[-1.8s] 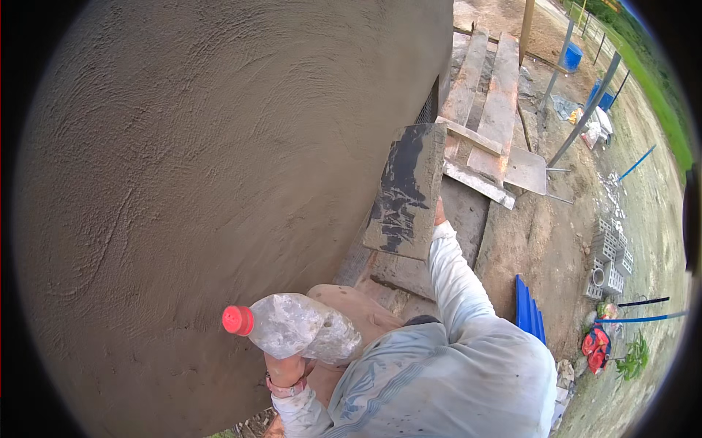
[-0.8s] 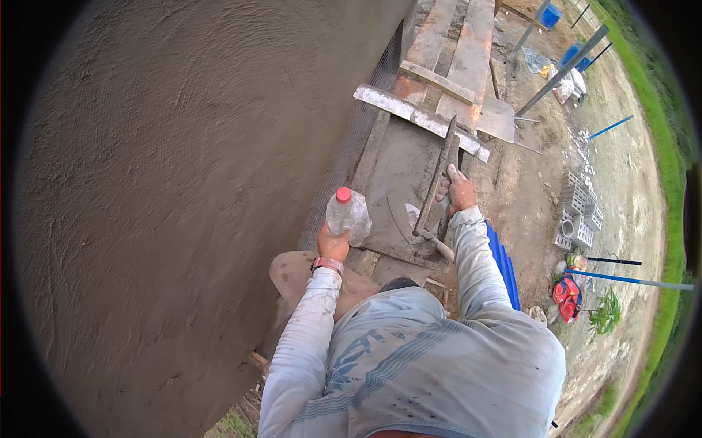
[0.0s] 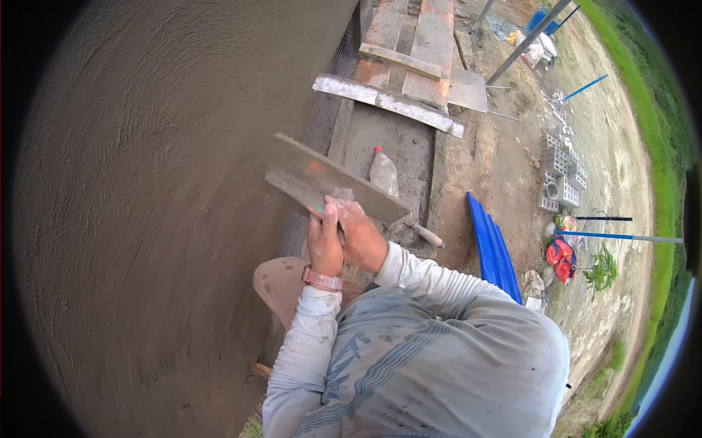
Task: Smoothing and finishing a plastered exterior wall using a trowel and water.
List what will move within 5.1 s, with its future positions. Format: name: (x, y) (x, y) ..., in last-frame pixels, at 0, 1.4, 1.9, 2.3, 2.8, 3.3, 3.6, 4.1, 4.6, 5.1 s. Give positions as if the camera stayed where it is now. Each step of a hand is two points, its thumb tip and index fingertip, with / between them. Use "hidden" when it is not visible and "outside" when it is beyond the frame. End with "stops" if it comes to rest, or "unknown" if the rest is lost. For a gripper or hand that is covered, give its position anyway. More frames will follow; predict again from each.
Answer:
rectangular plastering float: (338, 184) (333, 224) (336, 218) (334, 223) (338, 200) (261, 130) (120, 86) outside (194, 78) outside
pointed trowel with wooden handle: (412, 227) (380, 167) (392, 188) (358, 224) (412, 200) hidden hidden hidden (423, 198) hidden
left hand: (333, 212)/(337, 208) (301, 229)/(317, 220) (309, 211)/(325, 205) (312, 219)/(325, 215) (317, 197)/(323, 204) (298, 192)/(289, 170) (264, 321)/(262, 301) (233, 382)/(232, 376) (215, 358)/(214, 353) (204, 350)/(203, 346)
right hand: (342, 228)/(330, 202) (406, 208)/(414, 198) (417, 242)/(424, 229) (403, 260)/(408, 245) (412, 221)/(418, 218) (287, 181)/(290, 139) (148, 110)/(150, 71) unknown

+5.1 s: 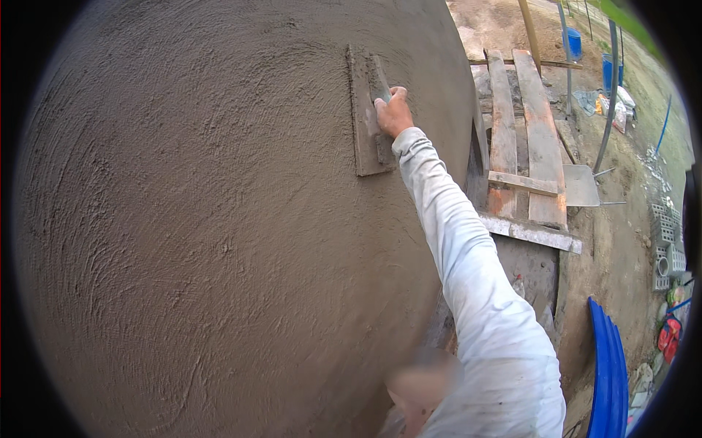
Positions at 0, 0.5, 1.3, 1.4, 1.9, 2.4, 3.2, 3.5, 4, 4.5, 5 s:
rectangular plastering float: (375, 112) (391, 117) (148, 270) (163, 176) (150, 390) (173, 309) (84, 366) hidden hidden (225, 423) (332, 264)
left hand: (319, 431)/(318, 428) outside outside outside outside outside outside outside unknown
right hand: (379, 101)/(393, 93) (400, 103)/(407, 99) (194, 258)/(149, 254) (191, 158)/(167, 120) (171, 394)/(145, 407) (205, 310)/(175, 292) (89, 357)/(61, 347) unknown

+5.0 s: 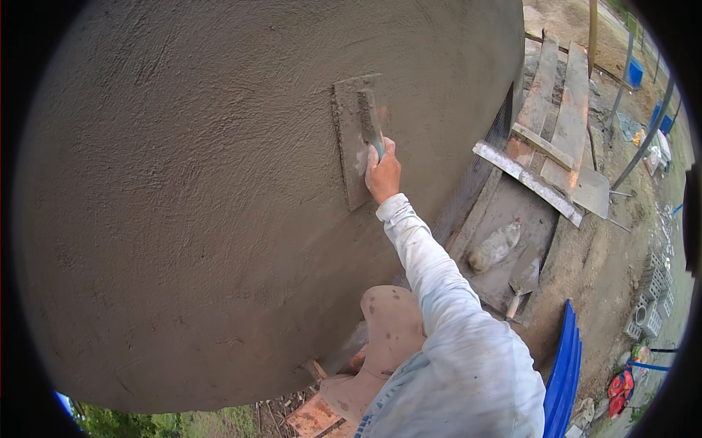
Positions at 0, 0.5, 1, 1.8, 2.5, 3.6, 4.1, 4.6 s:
clear plastic bottle with red cap: (495, 245) (495, 245) (495, 245) (495, 245) (495, 245) (422, 275) (441, 281) (434, 289)
rectangular plastering float: (362, 139) (410, 149) (283, 147) (530, 231) (535, 255) (531, 253) (549, 250) (517, 166)
left hand: outside (248, 422)/(232, 418) (247, 414)/(230, 412) (291, 407)/(289, 409) (422, 313)/(419, 310) (430, 300)/(424, 281) (430, 297)/(443, 284) (402, 309)/(413, 292)
right hand: (374, 149)/(383, 139) (419, 144)/(418, 151) (297, 175)/(307, 160) (528, 228)/(538, 223) (528, 242)/(528, 238) (528, 238)/(539, 231) (549, 257)/(554, 259) (529, 161)/(525, 163)

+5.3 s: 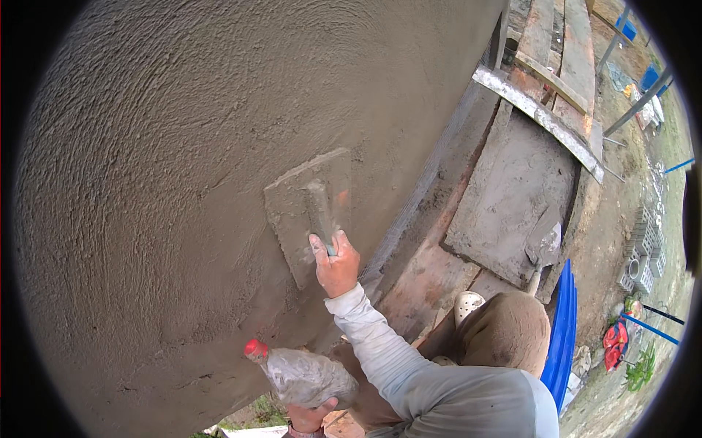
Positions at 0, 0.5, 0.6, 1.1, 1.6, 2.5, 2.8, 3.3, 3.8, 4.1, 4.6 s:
clear plastic bottle with red cap: (305, 377) (280, 414) (287, 407) (291, 411) (294, 415) (289, 412) (291, 407) (298, 397) (296, 396) (299, 394) (296, 390)
rectangular plastering float: (313, 215) (344, 212) (337, 233) (379, 190) (397, 158) (352, 150) (374, 178) (222, 260) (232, 81) (284, 146) (297, 165)
left hand: (337, 402)/(314, 375) (309, 421)/(301, 409) (299, 416)/(298, 405) (308, 416)/(305, 405) (315, 418)/(309, 408) (320, 408)/(308, 400) (323, 408)/(309, 400) (326, 407)/(305, 395) (325, 403)/(305, 391) (327, 403)/(306, 391) (321, 401)/(301, 389)
right hand: (319, 232)/(336, 227) (364, 204)/(361, 214) (344, 227)/(344, 233) (385, 181)/(382, 192) (400, 155)/(399, 166) (360, 156)/(367, 165) (387, 167)/(384, 178) (249, 284)/(250, 268) (250, 95)/(283, 88) (299, 176)/(315, 166) (306, 197)/(328, 181)

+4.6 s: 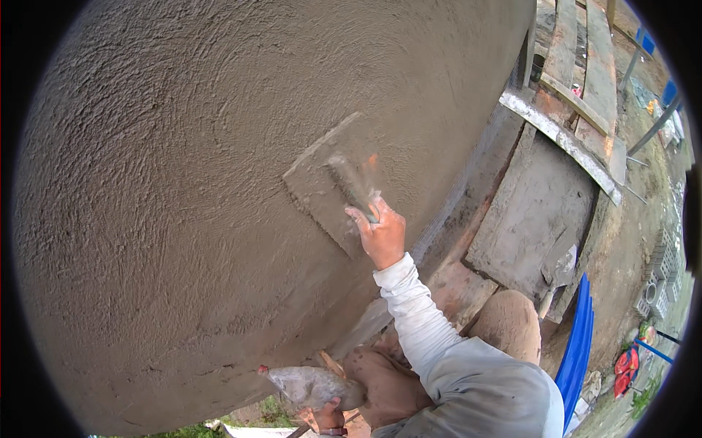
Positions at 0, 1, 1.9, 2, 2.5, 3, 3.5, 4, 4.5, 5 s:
clear plastic bottle with red cap: (313, 388) (316, 383) (334, 383) (345, 384) (255, 419) (291, 397) (353, 430) stops
rectangular plastering float: (340, 182) (257, 196) (249, 256) (251, 236) (153, 205) (180, 291) (215, 248) (291, 248) (265, 275) (100, 265)
left hand: (335, 400)/(317, 388) (337, 396)/(321, 385) (354, 394)/(337, 383) (358, 397)/(348, 383) (246, 434)/(253, 399) (321, 418)/(294, 399) outside/(355, 432) outside/(351, 434) outside/(353, 437) outside
right hand: (347, 211)/(367, 199) (287, 229)/(307, 215) (300, 269)/(279, 246) (304, 264)/(290, 241) (227, 282)/(241, 223) (212, 305)/(203, 286) (253, 247)/(244, 246) (317, 255)/(313, 249) (291, 285)/(288, 280) (119, 263)/(116, 253)

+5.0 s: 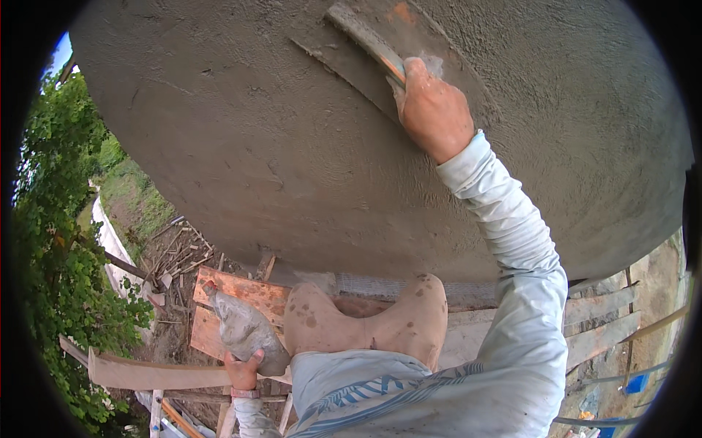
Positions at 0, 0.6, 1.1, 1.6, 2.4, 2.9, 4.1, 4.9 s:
clear plastic bottle with red cap: (248, 330) (253, 333) (355, 293) (287, 313) (264, 320) (248, 335) (239, 334) (238, 333)
rectangular plastering float: (395, 60) (376, 211) (491, 250) (394, 205) (381, 214) (417, 192) (465, 195) (467, 239)
left hand: (261, 353)/(244, 335) (264, 355)/(250, 337) (357, 297)/(358, 282) (286, 338)/(278, 312) (270, 347)/(258, 323) (256, 357)/(240, 337) (250, 360)/(231, 339) (247, 359)/(229, 339)
right hand: (409, 84)/(415, 81) (377, 227)/(378, 222) (495, 275)/(498, 269) (399, 227)/(400, 222) (385, 231)/(386, 227) (426, 217)/(426, 211) (475, 219)/(476, 214) (467, 252)/(466, 244)

